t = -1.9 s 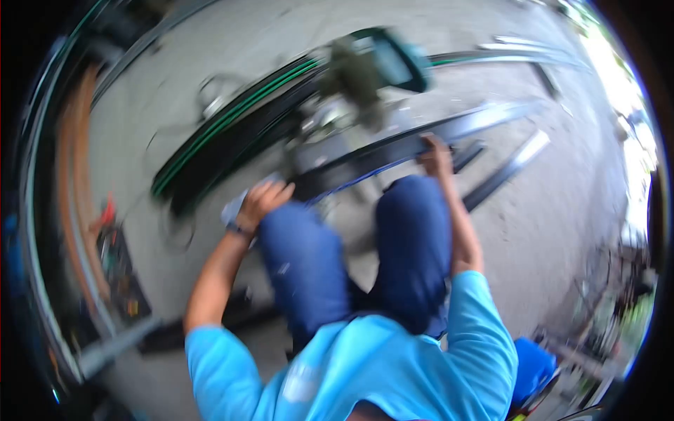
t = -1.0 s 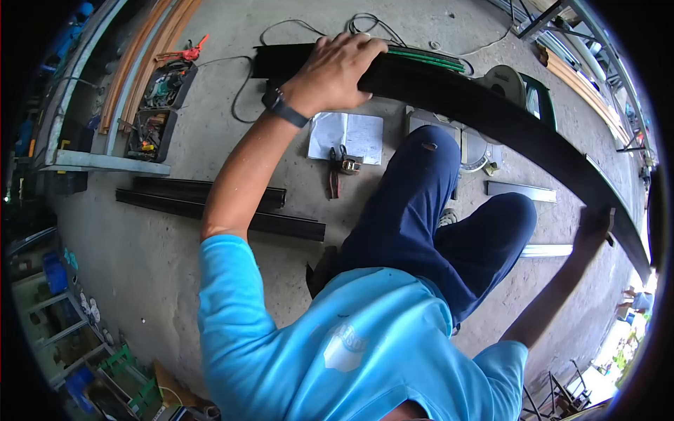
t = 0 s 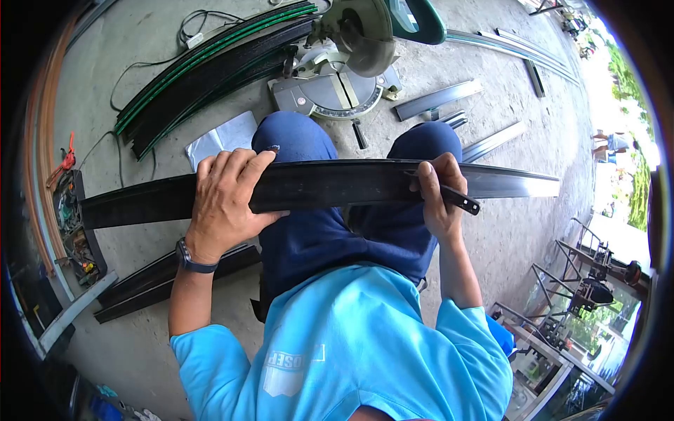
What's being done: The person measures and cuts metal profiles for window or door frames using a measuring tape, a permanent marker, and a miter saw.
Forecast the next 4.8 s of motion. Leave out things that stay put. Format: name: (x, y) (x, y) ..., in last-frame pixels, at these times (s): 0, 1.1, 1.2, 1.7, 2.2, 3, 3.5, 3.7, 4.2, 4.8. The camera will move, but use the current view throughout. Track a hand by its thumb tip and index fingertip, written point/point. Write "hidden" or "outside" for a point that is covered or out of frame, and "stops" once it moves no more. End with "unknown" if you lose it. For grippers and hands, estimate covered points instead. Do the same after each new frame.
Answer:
long black aluminum profile: (332, 183) (354, 188) (353, 189) (356, 191) (352, 195) (354, 196) (352, 198) (349, 199) (247, 205) (194, 298)
black permanent marker: (455, 198) (455, 209) (457, 212) (457, 217) (459, 216) (457, 220) (454, 223) (473, 213) (423, 225) (340, 244)
left hand: (274, 211)/(273, 152) (286, 211)/(290, 154) (286, 210)/(289, 154) (288, 210)/(292, 156) (288, 212)/(292, 158) (284, 212)/(289, 161) (287, 212)/(292, 161) (290, 214)/(292, 163) (226, 245)/(186, 234) (169, 311)/(173, 300)
right hand: (423, 163)/(424, 181) (422, 178)/(437, 195) (422, 182)/(439, 198) (427, 184)/(443, 203) (429, 188)/(442, 207) (426, 190)/(441, 210) (424, 194)/(439, 213) (453, 188)/(444, 187) (475, 174)/(487, 158) (320, 250)/(302, 229)

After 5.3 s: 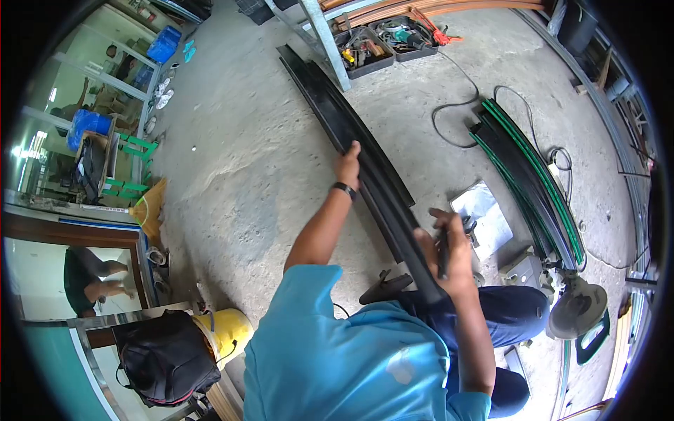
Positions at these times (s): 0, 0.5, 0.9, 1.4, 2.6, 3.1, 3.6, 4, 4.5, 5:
long black aluminum profile: (366, 174) (340, 156) (350, 161) (353, 161) (347, 133) (597, 204) (582, 347) (574, 337) (596, 373) (600, 364)
black profile with green tape: (532, 181) (532, 181) (532, 181) (532, 181) (532, 181) (532, 181) (532, 181) (534, 204) (547, 214) (611, 300)
black permanent marker: (443, 253) (554, 324) (564, 358) (564, 391) (557, 277) (578, 346) (583, 396) (586, 388) (589, 379) (571, 369)
left hand: (356, 142)/(357, 145) (329, 129)/(330, 133) (345, 149)/(337, 157) (353, 157)/(339, 171) (348, 133)/(348, 125) (543, 250)/(563, 180) (551, 271)/(565, 251) (534, 209)/(548, 195) (541, 207)/(555, 193) (585, 300)/(610, 275)
right hand: (423, 238)/(439, 221) (557, 302)/(550, 295) (572, 335)/(567, 328) (574, 370)/(572, 366) (547, 245)/(549, 244) unknown

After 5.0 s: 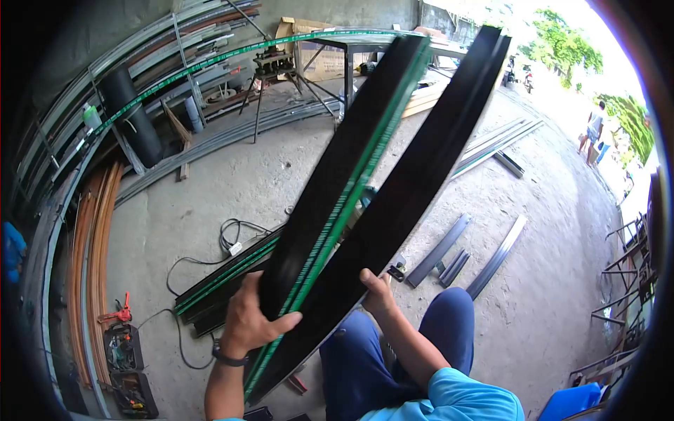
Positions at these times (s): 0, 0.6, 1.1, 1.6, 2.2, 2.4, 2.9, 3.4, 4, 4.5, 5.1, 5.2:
long black aluminum profile: (392, 216) (368, 306) (323, 330) (193, 281) (202, 253) (201, 236) (191, 153) (102, 106) (51, 244) (45, 256) (52, 255) (49, 252)
black profile with green tape: (332, 200) (369, 261) (327, 258) (175, 241) (177, 248) (170, 275) (153, 219) (123, 190) (74, 268) (62, 276) (76, 278) (71, 277)
black permanent marker: (395, 274) (405, 298) (402, 256) (383, 294) (428, 276) (425, 271) (380, 270) (431, 142) (170, 173) (100, 198) hidden hidden
left hand: (296, 314)/(270, 274) (349, 368)/(324, 303) (323, 384)/(294, 322) (218, 301)/(186, 278) (240, 283)/(219, 274) (247, 270)/(234, 262) (220, 183)/(208, 177) (84, 55)/(81, 72) (42, 239)/(47, 242) (32, 258)/(34, 272) (34, 259)/(42, 265) (34, 259)/(42, 260)
right hand: (363, 272)/(351, 255) (398, 297)/(366, 278) (350, 277)/(344, 236) (352, 288)/(354, 272) (409, 267)/(403, 257) (408, 277)/(404, 262) (355, 270)/(361, 263) (395, 127)/(364, 153) (120, 174)/(116, 195) (95, 204)/(96, 220) (116, 175)/(133, 188) (109, 175)/(125, 182)

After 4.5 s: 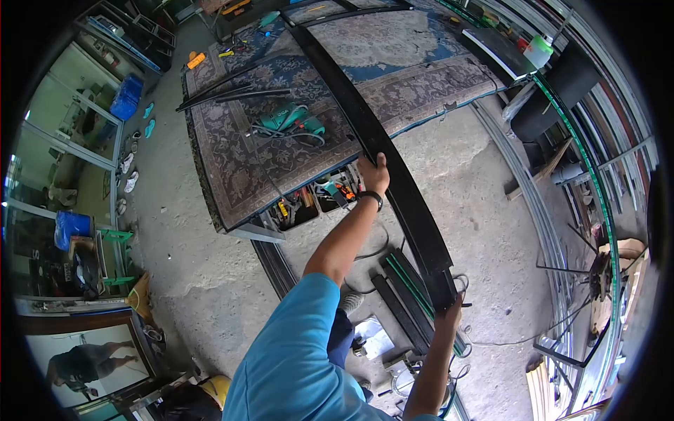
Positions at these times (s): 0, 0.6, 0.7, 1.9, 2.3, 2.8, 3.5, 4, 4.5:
long black aluminum profile: (398, 184) (405, 197) (408, 196) (413, 206) (409, 206) (407, 227) (429, 192) (456, 176) (452, 163)
black profile with green tape: (381, 147) (400, 174) (403, 170) (365, 121) (355, 110) (372, 125) (436, 102) (452, 98) (452, 91)
black permanent marker: (464, 305) hidden hidden hidden hidden hidden (425, 290) (468, 257) (462, 241)
left hand: (383, 152)/(366, 149) (383, 154)/(384, 163) (383, 153)/(389, 163) (368, 132)/(381, 145) (377, 147)/(381, 155) (390, 169)/(384, 165) (436, 137)/(432, 139) (458, 135)/(446, 125) (456, 135)/(441, 124)
right hand: (461, 293)/(450, 285) (481, 315)/(473, 315) (480, 315)/(476, 317) (467, 294)/(462, 299) (466, 294)/(461, 297) (449, 324)/(444, 325) (427, 277)/(422, 268) (464, 239)/(459, 233) (457, 224)/(452, 217)

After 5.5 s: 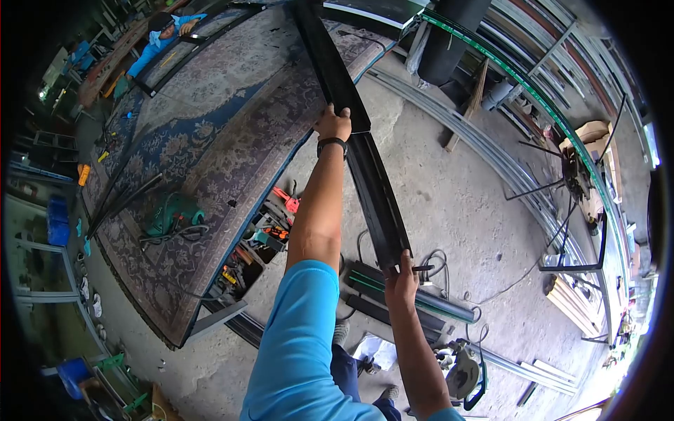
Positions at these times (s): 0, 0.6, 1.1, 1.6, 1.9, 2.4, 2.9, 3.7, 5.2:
long black aluminum profile: (363, 158) (389, 173) (416, 224) hidden hidden hidden hidden hidden hidden
black profile with green tape: (332, 68) (387, 100) (431, 163) hidden hidden hidden hidden hidden hidden
black permanent marker: (421, 268) (435, 257) (458, 381) outside (439, 412) outside (419, 420) (419, 415) (430, 404)
left hand: (347, 107)/(330, 103) (346, 305)/(342, 305) (343, 395)/(339, 396) (384, 413)/(382, 412) (352, 394)/(349, 392) (381, 363)/(381, 357) (356, 387)/(352, 384) (360, 377)/(358, 372) (411, 367)/(410, 362)
right hand: (406, 252)/(404, 256) (425, 244)/(419, 247) (439, 393)/(430, 397) outside (436, 406)/(433, 406) (416, 419)/(420, 414) outside (419, 411)/(417, 419) (432, 401)/(429, 402)

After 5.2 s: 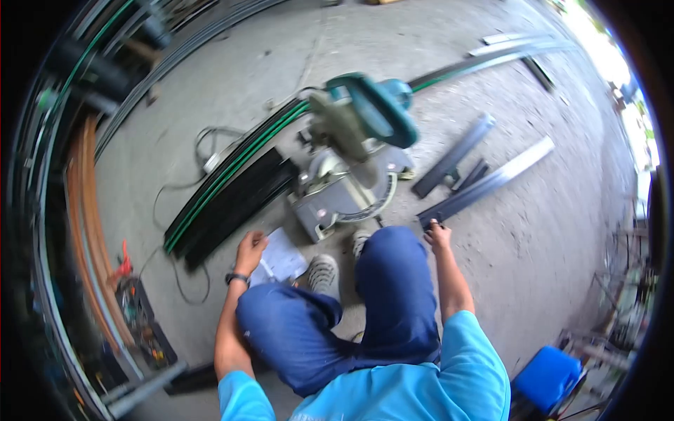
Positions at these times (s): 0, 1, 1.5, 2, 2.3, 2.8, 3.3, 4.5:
black permanent marker: (438, 224) (450, 204) (435, 230) (436, 225) (447, 214) (484, 190) (516, 167) hidden
grooved dark aluminum profile: (490, 184) (490, 184) (490, 184) (496, 185) (502, 185) (479, 196) (330, 167) (266, 251)
left hand: (266, 240)/(262, 235) (267, 213)/(260, 206) (281, 231)/(276, 227) (272, 254)/(270, 250) (312, 227)/(313, 212) (437, 222)/(420, 206) (168, 271)/(171, 249) (240, 266)/(243, 263)
right hand: (431, 218)/(432, 223) (444, 200)/(447, 200) (430, 229)/(436, 239) (429, 224)/(433, 226) (434, 209)/(431, 210) (455, 230)/(426, 214) (505, 151)/(495, 144) (352, 191)/(352, 191)

